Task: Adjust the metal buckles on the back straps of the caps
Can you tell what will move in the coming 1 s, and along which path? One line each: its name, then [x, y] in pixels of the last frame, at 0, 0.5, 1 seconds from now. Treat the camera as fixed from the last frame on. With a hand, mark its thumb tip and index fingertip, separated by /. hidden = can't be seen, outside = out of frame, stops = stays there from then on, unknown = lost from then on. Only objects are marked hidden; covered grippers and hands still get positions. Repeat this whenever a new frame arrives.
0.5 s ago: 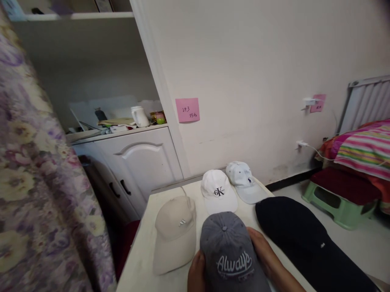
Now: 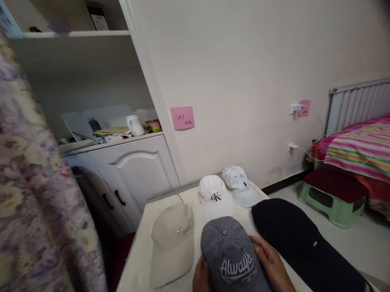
left hand: [212, 261]/[209, 252] [213, 263]/[210, 256] [210, 245]/[207, 231]

